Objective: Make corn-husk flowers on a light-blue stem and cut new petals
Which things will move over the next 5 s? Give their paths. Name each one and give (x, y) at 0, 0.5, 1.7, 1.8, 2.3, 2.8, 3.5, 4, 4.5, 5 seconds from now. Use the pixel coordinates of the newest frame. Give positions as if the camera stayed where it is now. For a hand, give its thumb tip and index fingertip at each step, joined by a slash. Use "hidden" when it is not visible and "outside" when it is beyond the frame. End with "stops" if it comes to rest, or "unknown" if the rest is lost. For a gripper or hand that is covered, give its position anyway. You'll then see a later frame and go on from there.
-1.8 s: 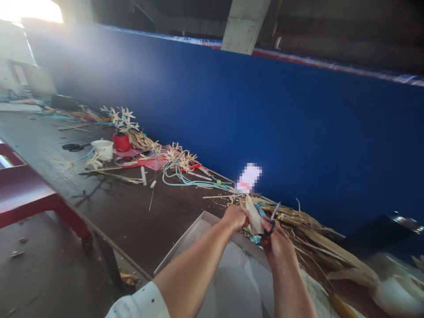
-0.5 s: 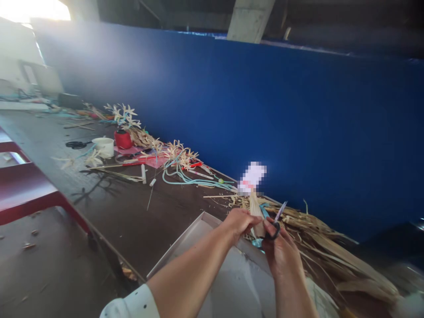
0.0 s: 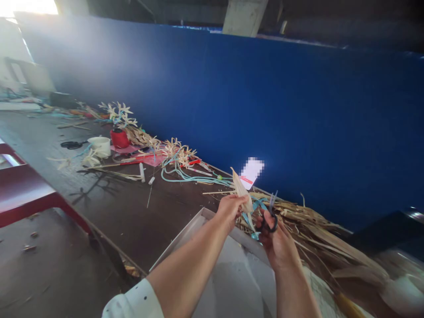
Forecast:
black-handled scissors: (272, 215) (251, 215) (251, 215) (250, 215) (248, 216) (249, 217) (252, 221) (258, 224) (258, 221) (260, 219)
pointed piece of corn husk: (242, 193) (227, 180) (228, 179) (228, 179) (229, 175) (230, 174) (238, 176) (247, 179) (247, 182) (254, 182)
left hand: (252, 195)/(245, 200) (241, 183)/(235, 190) (241, 183)/(236, 191) (240, 184)/(236, 191) (239, 183)/(238, 189) (239, 184)/(241, 185) (246, 188)/(247, 186) (252, 197)/(250, 198) (254, 197)/(253, 187) (253, 197)/(249, 201)
right hand: (266, 213)/(262, 211) (248, 219)/(243, 213) (245, 218)/(243, 214) (244, 218)/(242, 215) (241, 220)/(241, 218) (242, 220)/(240, 218) (248, 224)/(244, 222) (255, 225)/(250, 226) (255, 224)/(249, 222) (255, 224)/(250, 218)

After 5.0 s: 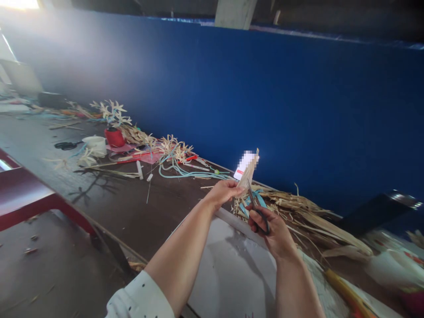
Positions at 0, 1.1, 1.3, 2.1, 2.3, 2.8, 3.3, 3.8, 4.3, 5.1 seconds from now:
black-handled scissors: (254, 208) (251, 205) (246, 208) (247, 205) (248, 205) (248, 205) (250, 204) (252, 201) (253, 204) (255, 209)
pointed piece of corn husk: (248, 173) (243, 171) (235, 168) (233, 169) (233, 169) (237, 171) (236, 171) (234, 171) (237, 167) (252, 175)
left hand: (247, 188)/(244, 191) (247, 186)/(243, 189) (243, 180)/(236, 185) (245, 182)/(240, 185) (246, 183)/(242, 186) (247, 186)/(246, 187) (247, 186)/(247, 187) (247, 185)/(246, 188) (244, 184)/(243, 187) (246, 188)/(244, 196)
right hand: (250, 211)/(246, 207) (250, 210)/(244, 207) (244, 212)/(239, 207) (241, 208)/(240, 205) (242, 208)/(240, 205) (242, 208)/(241, 206) (245, 207)/(243, 205) (246, 206)/(245, 204) (249, 208)/(246, 205) (248, 212)/(246, 208)

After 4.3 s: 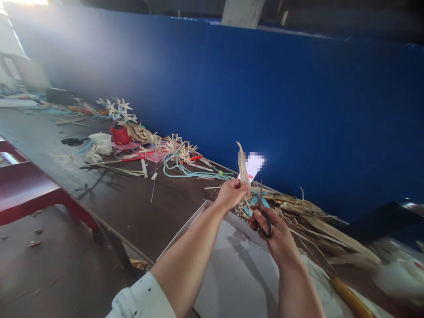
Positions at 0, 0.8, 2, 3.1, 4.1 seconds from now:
black-handled scissors: (260, 208) (261, 212) (263, 208) (263, 209) (271, 211)
pointed piece of corn husk: (243, 169) (259, 177) (266, 178) (270, 183) (272, 181)
left hand: (250, 186)/(249, 189) (252, 191)/(249, 199) (254, 188)/(250, 194) (250, 179)/(243, 188) (252, 191)/(249, 191)
right hand: (255, 211)/(252, 208) (255, 215)/(251, 211) (258, 212)/(253, 208) (258, 213)/(253, 210) (266, 213)/(261, 208)

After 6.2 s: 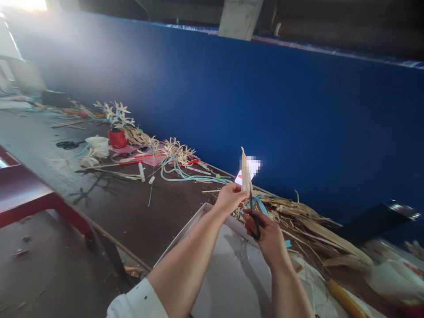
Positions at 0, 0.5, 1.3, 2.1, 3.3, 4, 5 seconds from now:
black-handled scissors: (252, 211) (251, 211) (255, 211) (258, 210) (259, 210) (266, 210) (275, 214)
pointed piece of corn husk: (245, 173) (246, 173) (250, 176) (254, 180) (257, 181) (254, 179) (278, 196)
left hand: (250, 192)/(247, 194) (248, 189)/(244, 197) (251, 193)/(249, 200) (255, 197)/(252, 204) (257, 198)/(254, 205) (255, 196)/(252, 203) (246, 195)/(244, 200)
right hand: (244, 217)/(244, 209) (244, 216)/(243, 210) (247, 213)/(245, 209) (250, 213)/(248, 207) (252, 212)/(250, 209) (258, 210)/(256, 208) (270, 204)/(276, 203)

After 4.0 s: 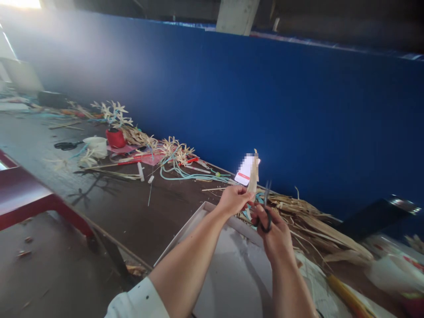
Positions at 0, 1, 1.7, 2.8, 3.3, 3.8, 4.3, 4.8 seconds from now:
black-handled scissors: (266, 207) (275, 211) (275, 200) stops
pointed piece of corn husk: (254, 177) (278, 193) (277, 186) stops
left hand: (255, 193)/(252, 200) (246, 193)/(244, 197) (244, 197)/(239, 199) (243, 201)/(245, 202) (247, 202)/(248, 203) (251, 205)/(251, 207) (256, 194)/(256, 193) (272, 206)/(271, 208)
right hand: (258, 207)/(256, 205) (270, 201)/(276, 200) (272, 193)/(276, 192) stops

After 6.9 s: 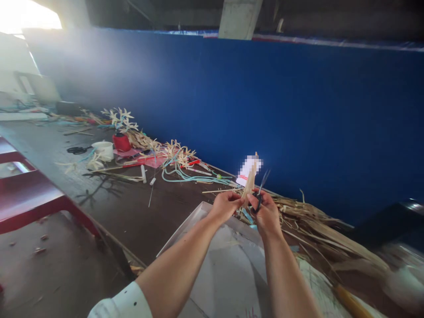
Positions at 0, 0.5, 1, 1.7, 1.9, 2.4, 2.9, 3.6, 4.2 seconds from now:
black-handled scissors: (259, 196) (260, 193) (249, 212) (244, 216) (245, 216) (246, 218) (247, 217) (251, 217) (250, 220)
pointed piece of corn husk: (250, 181) (236, 172) (223, 173) (225, 173) (227, 174) (229, 175) (227, 177) (231, 170) (249, 176)
left hand: (247, 199)/(244, 202) (240, 192)/(238, 193) (235, 189)/(233, 191) (240, 188)/(235, 191) (240, 189)/(236, 192) (241, 189)/(238, 193) (242, 190)/(238, 194) (240, 189)/(238, 192) (236, 195)/(238, 197)
right hand: (249, 194)/(252, 190) (249, 191)/(252, 188) (240, 210)/(241, 208) (236, 218)/(236, 212) (236, 218)/(237, 213) (238, 220)/(237, 214) (237, 220)/(237, 214) (242, 219)/(242, 213) (241, 223)/(242, 214)

